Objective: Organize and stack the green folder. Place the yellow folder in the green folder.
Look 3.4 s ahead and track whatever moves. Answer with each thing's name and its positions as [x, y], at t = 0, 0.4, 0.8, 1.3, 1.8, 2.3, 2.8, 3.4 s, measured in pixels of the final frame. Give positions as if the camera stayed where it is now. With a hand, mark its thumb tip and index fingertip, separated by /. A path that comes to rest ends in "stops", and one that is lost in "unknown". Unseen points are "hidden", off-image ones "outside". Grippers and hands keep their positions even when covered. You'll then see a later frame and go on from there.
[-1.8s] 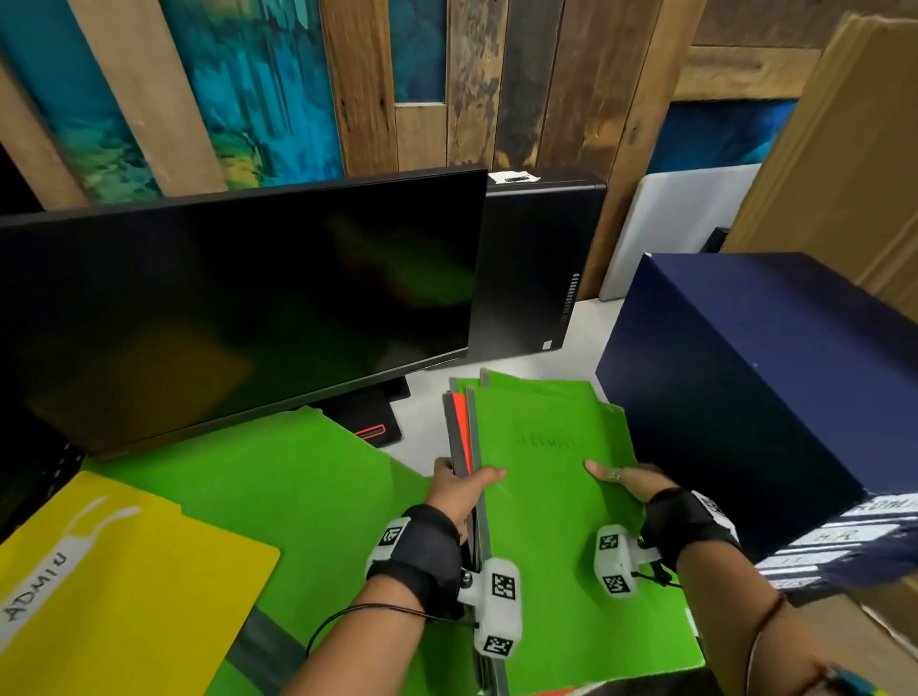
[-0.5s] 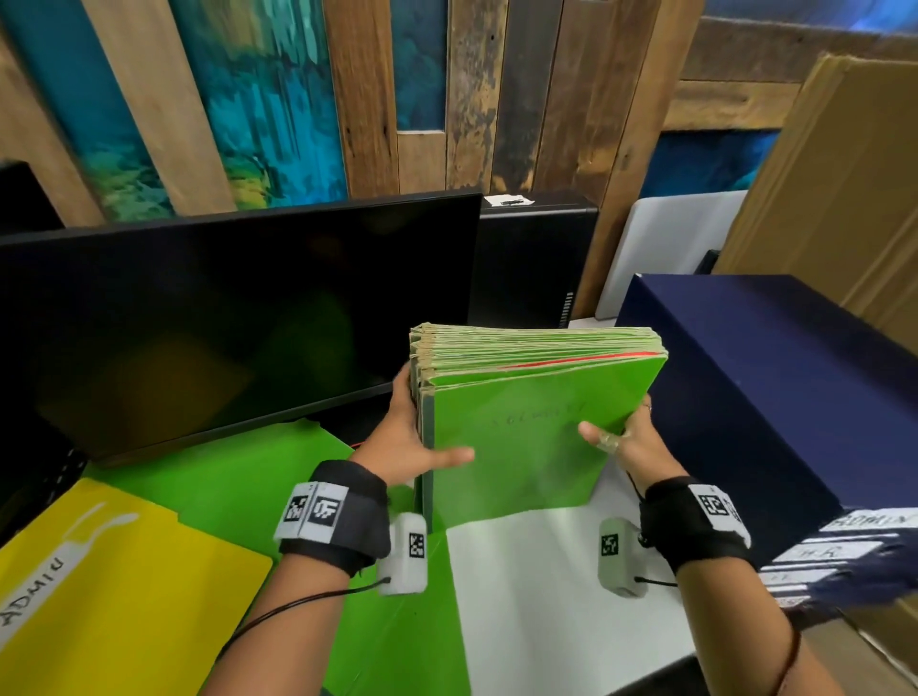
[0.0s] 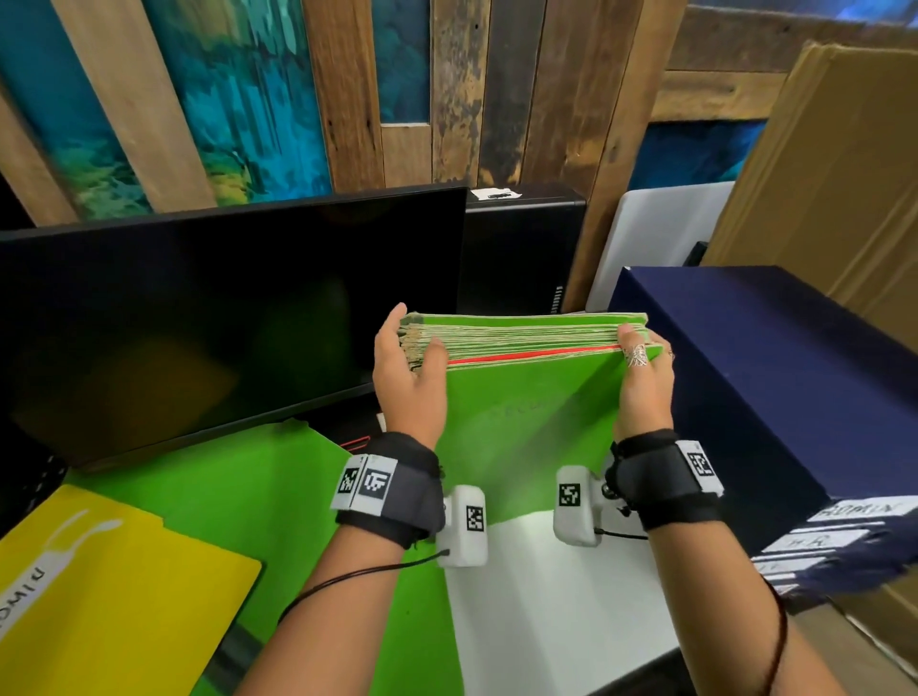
thick stack of green folders: [528, 409] [526, 423] [519, 444] [543, 543] [479, 671] stops
yellow ADMIN folder: [112, 603] [112, 603] [112, 603] [112, 603] [112, 603] [66, 676] [354, 543] [543, 531]
left hand: [434, 341]/[404, 303] [483, 428]/[407, 362] [473, 462]/[422, 418] [495, 513]/[441, 485] [79, 670]/[95, 612] outside [297, 577]/[246, 538] [372, 533]/[345, 490]
right hand: [623, 328]/[628, 326] [615, 364]/[619, 354] [594, 372]/[612, 374] [569, 432]/[602, 439] [303, 554]/[303, 553] [221, 597]/[241, 575] [477, 511]/[471, 483] [483, 514]/[505, 473]

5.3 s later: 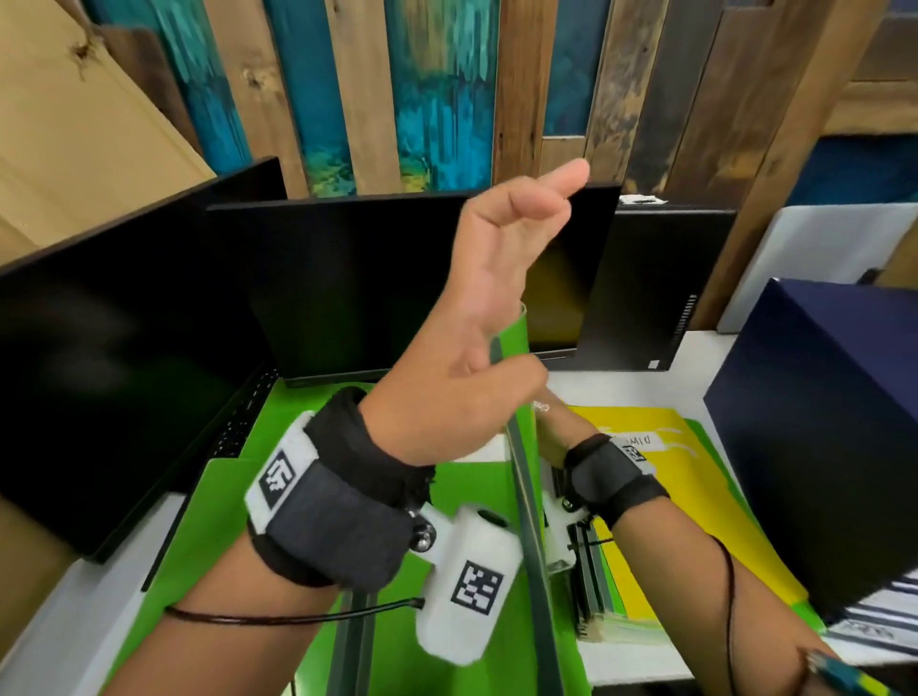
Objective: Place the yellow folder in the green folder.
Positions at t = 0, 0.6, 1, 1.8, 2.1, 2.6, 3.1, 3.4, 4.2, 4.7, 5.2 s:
green folder with grey spine: [528, 495] [605, 379] [662, 503] [663, 514] [663, 514] [663, 514] [663, 514] [663, 514] [663, 514] [663, 514] hidden
green folder with grey spine: [366, 624] [366, 624] [366, 624] [366, 624] [402, 475] [467, 356] [609, 387] [659, 497] stops
green folder with grey spine: [294, 413] [294, 413] [294, 413] [294, 413] [294, 413] [294, 413] [294, 413] [294, 413] [330, 481] [340, 466] [578, 352]
left hand: [573, 258]/[565, 248] [542, 337]/[498, 223] [578, 484]/[553, 414] [410, 495]/[378, 459] [426, 419]/[406, 392] [446, 320]/[415, 250] [544, 418]/[534, 330] [585, 476]/[568, 426] [297, 527]/[209, 489] [353, 479]/[339, 422] [490, 315]/[465, 323]
right hand: [487, 390]/[485, 391] [653, 310]/[661, 321] [688, 434]/[746, 439] [588, 498]/[627, 453] [578, 478]/[591, 431] [496, 397]/[512, 362] [641, 369]/[683, 374] [664, 442]/[741, 430] [393, 520]/[438, 475] [425, 463]/[436, 448] [645, 357]/[674, 369]

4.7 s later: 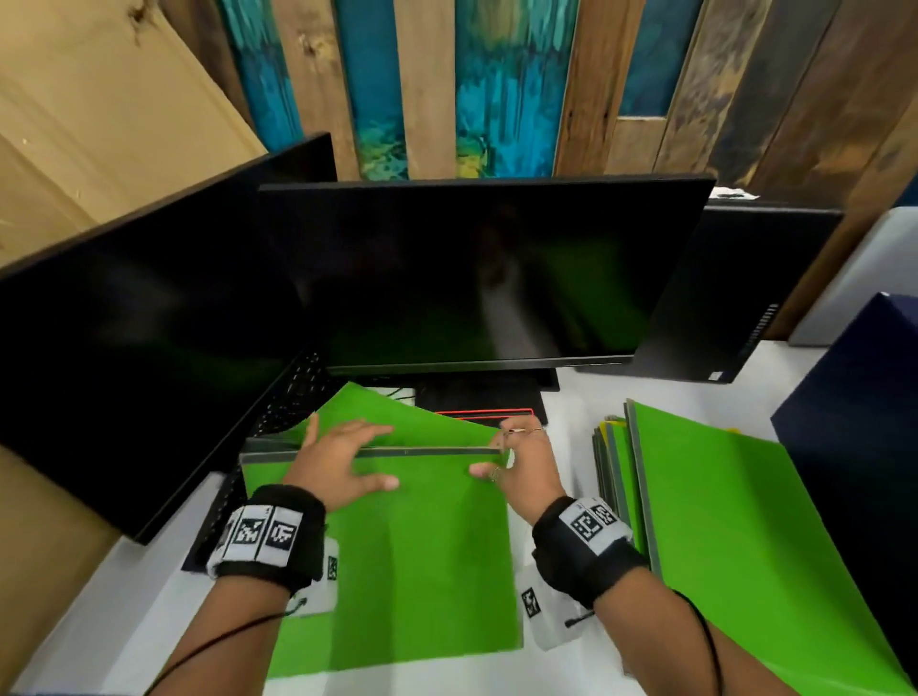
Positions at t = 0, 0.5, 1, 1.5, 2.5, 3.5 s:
thick stack of green folders: [605, 474] [605, 474] [605, 474] [605, 474] [743, 339] [690, 486]
yellow ADMIN folder: [608, 423] [608, 423] [608, 423] [608, 423] [748, 356] hidden
green folder with grey spine: [402, 502] [647, 395] [741, 558] [732, 540] [704, 418] [688, 482]
left hand: [394, 482]/[381, 420] [563, 327]/[533, 333] [650, 473]/[581, 472] [668, 466]/[607, 481] [607, 415]/[568, 308] [615, 469]/[570, 447]
right hand: [469, 471]/[481, 457] [735, 384]/[758, 395] [754, 506]/[779, 520] [759, 504]/[828, 519] [754, 410]/[770, 358] [727, 506]/[747, 488]

